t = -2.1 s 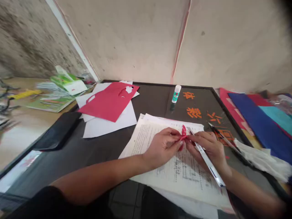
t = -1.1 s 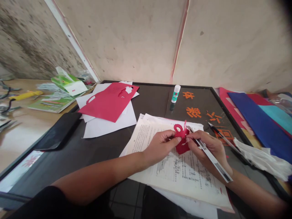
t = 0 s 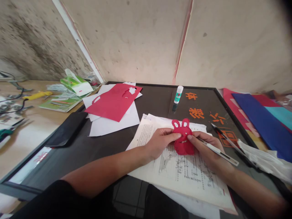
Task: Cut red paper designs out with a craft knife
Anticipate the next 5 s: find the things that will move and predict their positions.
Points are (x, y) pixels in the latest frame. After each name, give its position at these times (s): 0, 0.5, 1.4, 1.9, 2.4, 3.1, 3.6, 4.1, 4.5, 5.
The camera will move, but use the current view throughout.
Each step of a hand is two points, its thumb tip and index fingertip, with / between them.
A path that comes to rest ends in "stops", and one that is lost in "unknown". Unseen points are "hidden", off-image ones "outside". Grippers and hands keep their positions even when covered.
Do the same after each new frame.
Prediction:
silver craft knife: (218, 151) (207, 158) (219, 152) (218, 151) (202, 158) (213, 144) (206, 166) (214, 137) (208, 137) (207, 137)
left hand: (184, 133)/(183, 136) (186, 138)/(188, 137) (182, 132)/(183, 136) (185, 135)/(183, 139) (180, 128)/(179, 131) (180, 136)/(170, 117) (177, 132)/(172, 121) (189, 187)/(185, 148) (185, 181)/(184, 151) (186, 181)/(183, 151)
right hand: (189, 136)/(187, 137) (190, 141)/(187, 136) (200, 131)/(200, 133) (190, 138)/(189, 138) (183, 152)/(189, 135) (190, 136)/(191, 127) (192, 156)/(190, 147) (195, 132)/(191, 127) (190, 135)/(186, 136) (190, 136)/(185, 135)

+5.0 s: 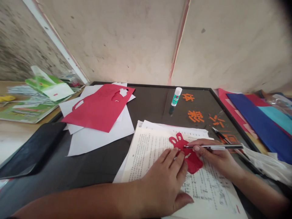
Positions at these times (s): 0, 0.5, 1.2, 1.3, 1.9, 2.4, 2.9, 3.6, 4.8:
silver craft knife: (214, 147) (215, 146) (214, 147) (215, 147) (215, 146) (218, 156) (225, 142) (222, 143) (216, 144)
left hand: (195, 204)/(187, 163) (195, 203)/(187, 163) (195, 202)/(186, 163) (195, 201)/(186, 163) (191, 193)/(188, 165) (195, 199)/(195, 170) (196, 204)/(188, 163) (192, 203)/(186, 163) (190, 202)/(185, 162)
right hand: (194, 146)/(188, 144) (194, 147)/(189, 146) (193, 147)/(188, 146) (193, 147)/(189, 147) (193, 146)/(188, 146) (194, 151)/(188, 149) (205, 136)/(199, 132) (200, 141)/(198, 146) (196, 144)/(192, 145)

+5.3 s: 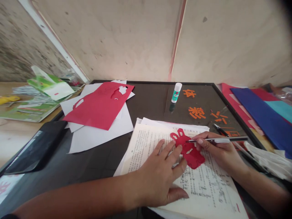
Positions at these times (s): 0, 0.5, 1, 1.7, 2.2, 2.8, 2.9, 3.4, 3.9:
red paper rabbit cutout: (189, 150) (189, 149) (189, 150) (189, 150) (188, 155) (182, 152) (182, 152) (182, 151) (169, 121)
silver craft knife: (219, 140) (218, 141) (217, 142) (217, 141) (220, 145) (202, 130) (202, 138) (193, 136) (203, 123)
left hand: (190, 200)/(185, 161) (190, 200)/(185, 160) (189, 199)/(185, 161) (190, 199)/(185, 161) (190, 198)/(187, 162) (156, 156)/(154, 143) (163, 149)/(160, 147) (162, 115)/(164, 110) (169, 122)/(169, 125)
right hand: (197, 140)/(193, 142) (195, 141)/(191, 142) (195, 142)/(191, 143) (195, 142)/(191, 143) (202, 132)/(196, 127) (193, 125)/(190, 122) (187, 136)/(186, 129) (180, 142)/(185, 138) (179, 117)/(187, 117)

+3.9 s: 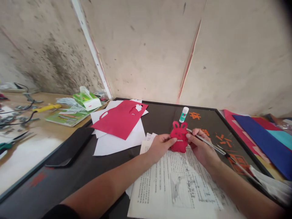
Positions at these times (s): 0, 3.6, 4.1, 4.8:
red paper rabbit cutout: (179, 137) (189, 171) (189, 171) (189, 166)
silver craft knife: (206, 142) (246, 170) (250, 173) (218, 159)
printed paper booklet: (178, 180) (178, 180) (183, 185) (180, 179)
right hand: (187, 135)/(193, 137) (222, 150)/(219, 156) (227, 147)/(220, 148) (195, 153)/(193, 149)

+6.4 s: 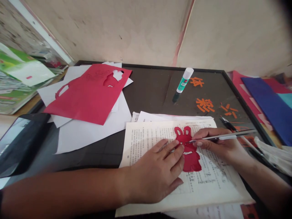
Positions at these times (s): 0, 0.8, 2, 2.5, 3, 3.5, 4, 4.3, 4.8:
red paper rabbit cutout: (188, 151) (188, 151) (191, 149) (190, 152) (192, 162) (193, 164) (191, 136) (184, 132) (182, 134)
silver craft knife: (224, 136) (223, 137) (225, 141) (221, 149) (213, 151) (222, 152) (245, 144) (229, 138) (225, 140)
left hand: (183, 181)/(184, 158) (183, 181)/(184, 159) (182, 183)/(191, 165) (183, 184)/(188, 167) (184, 192)/(180, 173) (187, 187)/(181, 171) (197, 148)/(188, 134) (184, 125)/(181, 131) (186, 132)/(182, 131)
right hand: (194, 141)/(193, 141) (194, 142)/(193, 143) (194, 142)/(195, 144) (193, 136)/(191, 128) (190, 145)/(186, 136) (194, 143)/(190, 142) (202, 132)/(209, 126) (197, 130)/(200, 124) (189, 136)/(194, 130)

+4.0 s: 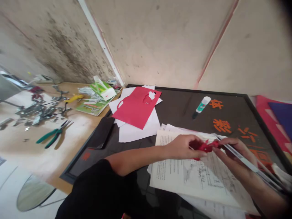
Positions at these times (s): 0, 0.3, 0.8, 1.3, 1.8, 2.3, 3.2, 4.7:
red paper rabbit cutout: (204, 148) (199, 145) (197, 146) (198, 146) (198, 144) (196, 148) (195, 148) (196, 146)
silver craft knife: (246, 162) (235, 155) (233, 157) (233, 156) (235, 158) (231, 157) (226, 155) (233, 150)
left hand: (207, 157)/(202, 147) (199, 140)/(197, 143) (200, 145)/(198, 144) (198, 138)/(193, 142) (195, 139)/(191, 139) (197, 173)/(197, 159) (196, 174)/(196, 160) (196, 170)/(196, 155)
right hand: (213, 148)/(220, 144) (209, 145)/(213, 141) (203, 149)/(208, 146) stops

